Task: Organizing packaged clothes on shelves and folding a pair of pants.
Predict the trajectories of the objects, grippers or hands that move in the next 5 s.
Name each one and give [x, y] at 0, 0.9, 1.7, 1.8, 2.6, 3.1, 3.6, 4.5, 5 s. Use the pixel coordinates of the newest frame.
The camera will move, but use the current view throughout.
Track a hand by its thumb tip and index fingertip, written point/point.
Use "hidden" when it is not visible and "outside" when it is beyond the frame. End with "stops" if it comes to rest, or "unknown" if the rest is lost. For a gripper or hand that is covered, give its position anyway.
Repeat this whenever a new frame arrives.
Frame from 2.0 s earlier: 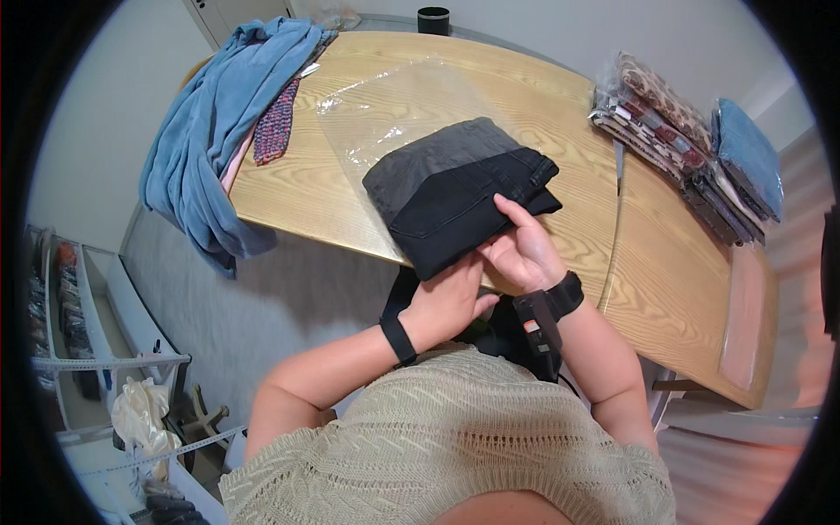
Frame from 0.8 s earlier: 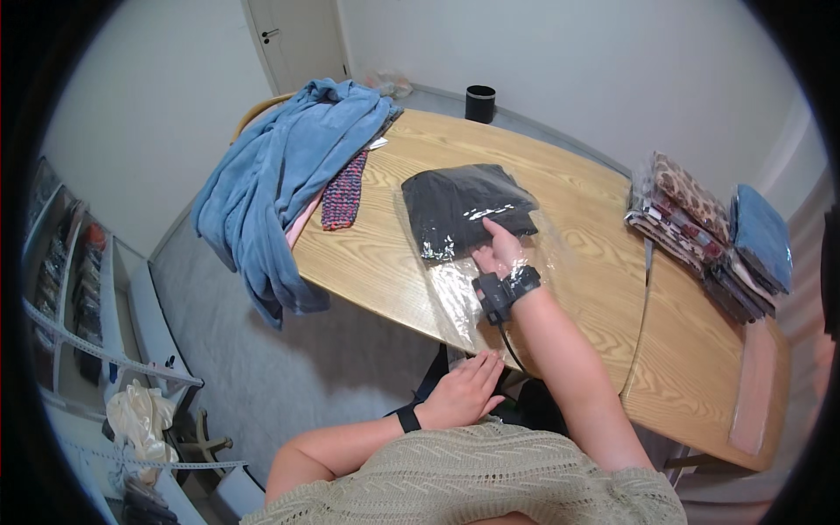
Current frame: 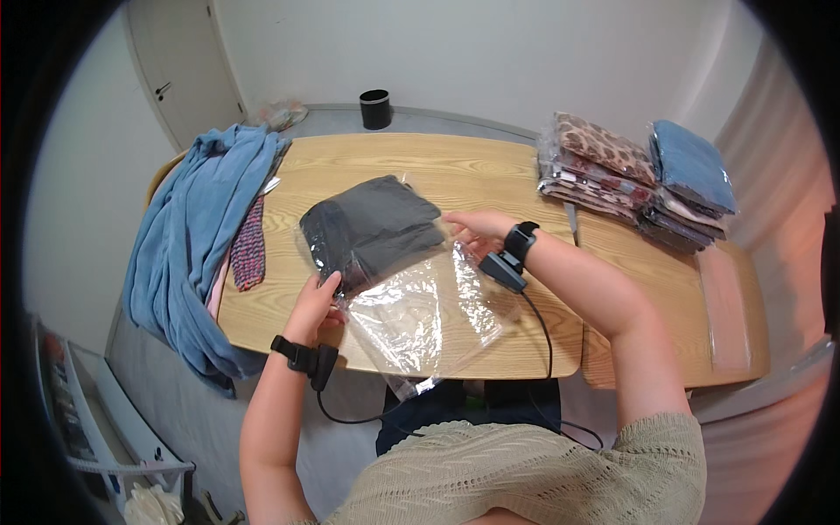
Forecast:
folded black pants: [370, 230] [480, 259] [474, 279] [481, 285] [482, 314] [480, 312] [478, 303] stops
clear plastic garment bag: [400, 276] [479, 311] [482, 322] [487, 316] [482, 314] [480, 312] [476, 303] stops
left hand: [338, 266]/[336, 278] [405, 292]/[401, 280] [401, 356]/[416, 340] [403, 347]/[419, 338] [389, 324]/[397, 343] [396, 325]/[402, 344] [464, 358]/[485, 313] [464, 349]/[473, 304] [460, 339]/[470, 304]
right hand: [441, 215]/[450, 231] [549, 310]/[555, 314] [553, 338]/[536, 315] [561, 328]/[544, 324] [569, 320]/[555, 338] [490, 342]/[495, 313] [486, 342]/[491, 305] [488, 332]/[493, 297] [495, 331]/[495, 303]

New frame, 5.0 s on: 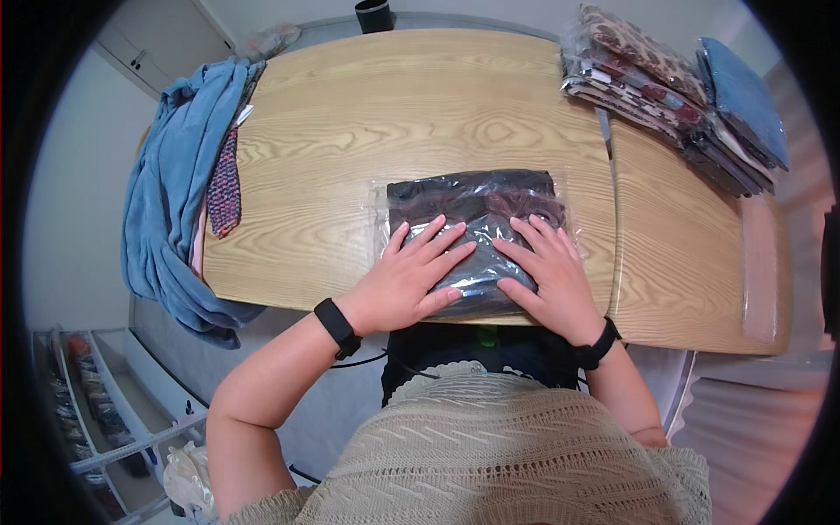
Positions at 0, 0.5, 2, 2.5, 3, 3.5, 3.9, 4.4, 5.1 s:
folded black pants: [475, 240] [478, 239] [474, 159] [482, 173] [503, 242] [516, 243] [527, 234] [508, 233] [507, 226]
clear plastic garment bag: [475, 240] [476, 239] [474, 159] [478, 172] [503, 242] [516, 243] [527, 234] [508, 233] [507, 226]
left hand: [454, 290]/[469, 241] [455, 282]/[468, 235] [355, 192]/[362, 139] [377, 178]/[371, 188] [422, 237]/[414, 250] [433, 236]/[428, 243] [421, 233]/[415, 222] [407, 241]/[409, 246] [410, 235]/[412, 241]
right hand: [502, 280]/[502, 240] [521, 278]/[510, 241] [582, 181]/[580, 121] [575, 191]/[570, 159] [591, 250]/[599, 216] [585, 289]/[618, 238] [606, 280]/[630, 236] [592, 158]/[599, 180] [587, 151]/[585, 151]

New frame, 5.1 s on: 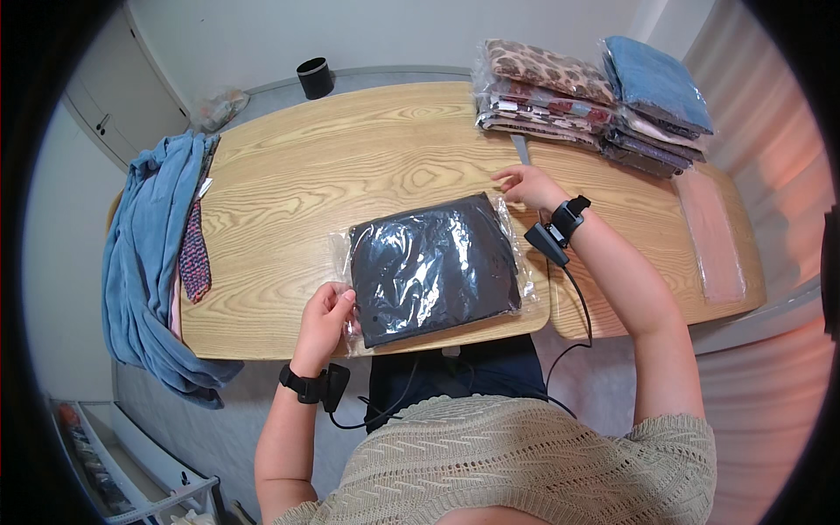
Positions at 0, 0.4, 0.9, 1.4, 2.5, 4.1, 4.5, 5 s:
folded black pants: [432, 269] [433, 278] [431, 270] [440, 295] [423, 279] [406, 288] stops
clear plastic garment bag: [432, 269] [433, 278] [429, 271] [437, 293] [423, 274] [417, 285] stops
bagged light blue garment: [658, 83] [658, 83] [658, 83] [658, 83] [658, 83] [674, 69] [653, 86] [703, 89]
left hand: [352, 289]/[355, 295] [354, 299]/[358, 305] [405, 304]/[405, 259] [433, 287]/[432, 234] [427, 255]/[425, 212] [675, 44]/[655, 24] [628, 49]/[611, 49] [678, 44]/[666, 38]
right hand: [498, 188]/[496, 188] [497, 198]/[493, 196] [469, 289]/[453, 256] [461, 275]/[441, 237] [447, 235]/[432, 202] [718, 66]/[711, 72] [698, 82]/[699, 86] [742, 97]/[737, 93]

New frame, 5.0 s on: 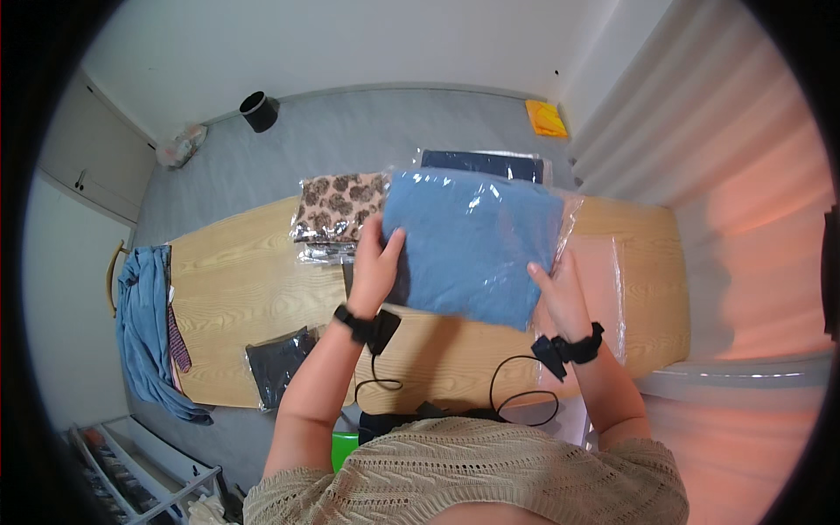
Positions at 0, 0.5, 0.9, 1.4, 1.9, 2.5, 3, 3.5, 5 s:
bagged light blue garment: [472, 245] [416, 352] [419, 347] [423, 339] [418, 333] [428, 345] [410, 306] stops
bagged navy garment: [482, 165] [482, 165] [482, 165] [482, 165] [482, 165] [485, 193] [472, 199] [495, 270] [418, 355]
left hand: [399, 231]/[389, 221] [373, 354]/[366, 345] [404, 362]/[405, 338] [415, 348]/[415, 319] [422, 346]/[422, 317] [421, 357]/[421, 336] [382, 360]/[380, 352] [394, 341]/[394, 324] [409, 370]/[411, 341]
right hand: [527, 262]/[538, 242] [459, 343]/[465, 335] [431, 361]/[432, 338] [424, 344]/[421, 320] [435, 341]/[436, 314] [530, 195]/[533, 200] [518, 198]/[519, 201] [543, 280]/[551, 261] [427, 363]/[421, 341]

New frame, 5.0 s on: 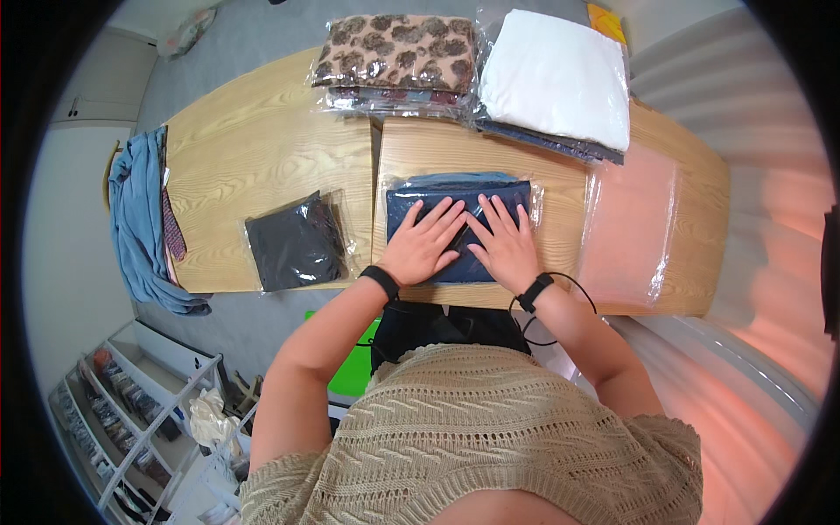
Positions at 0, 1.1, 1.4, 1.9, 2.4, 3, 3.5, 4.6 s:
bagged white garment: [555, 79] [555, 79] [555, 79] [555, 79] [560, 64] [581, 72] [650, 160] [648, 237]
left hand: [454, 249]/[463, 210] [454, 257]/[459, 214] [406, 264]/[416, 225] [365, 271]/[356, 233] [401, 266]/[388, 227] [420, 266]/[412, 228] [427, 258]/[424, 219] [440, 233]/[436, 194]
right hand: [479, 242]/[475, 212] [470, 248]/[466, 213] [511, 244]/[508, 220] [645, 102]/[649, 102] [616, 73]/[618, 76] [638, 80]/[640, 85] [702, 181]/[694, 173] [643, 151]/[652, 143]

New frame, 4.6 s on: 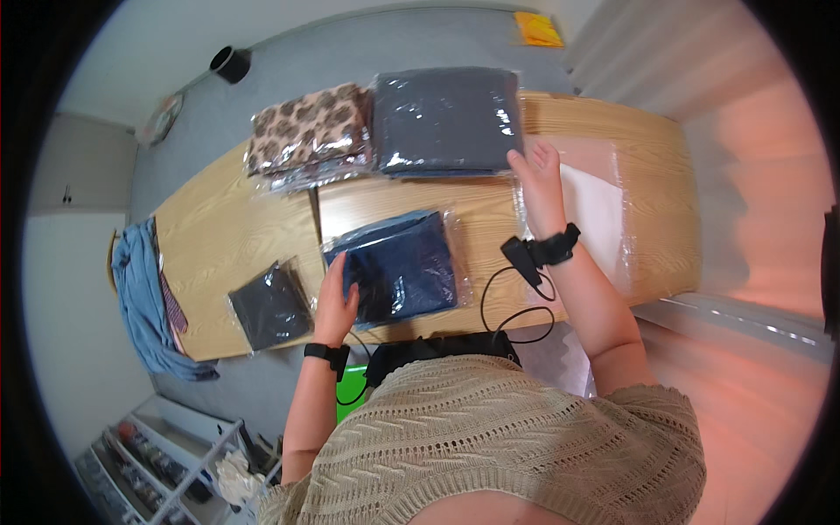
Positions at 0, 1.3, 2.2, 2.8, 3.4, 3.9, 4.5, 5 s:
bagged light blue garment: [381, 224] [386, 227] [461, 167] [494, 189] [472, 162] [472, 162] hidden hidden
bagged navy garment: [395, 270] [399, 277] [457, 109] [458, 120] [448, 101] [447, 101] [464, 133] [460, 134]
bagged white garment: [588, 223] [588, 223] [588, 223] [588, 223] [595, 208] [639, 184] [609, 219] [611, 198]
pile of empty pinkish plastic bags: [577, 217] [577, 217] [577, 217] [577, 217] [588, 208] [625, 184] [613, 213] [614, 202]
left hand: [351, 282]/[339, 251] [338, 269]/[340, 269] [393, 82]/[374, 92] [447, 134]/[425, 105] [462, 115]/[448, 87] [471, 114]/[456, 85] [465, 150]/[447, 118] [455, 157]/[439, 123]
right hand: [503, 155]/[524, 141] [422, 249]/[424, 251] [497, 64]/[487, 82] [501, 91]/[492, 106] [530, 204]/[534, 172] [587, 188]/[587, 149] [521, 112]/[509, 119] [521, 123]/[508, 128]

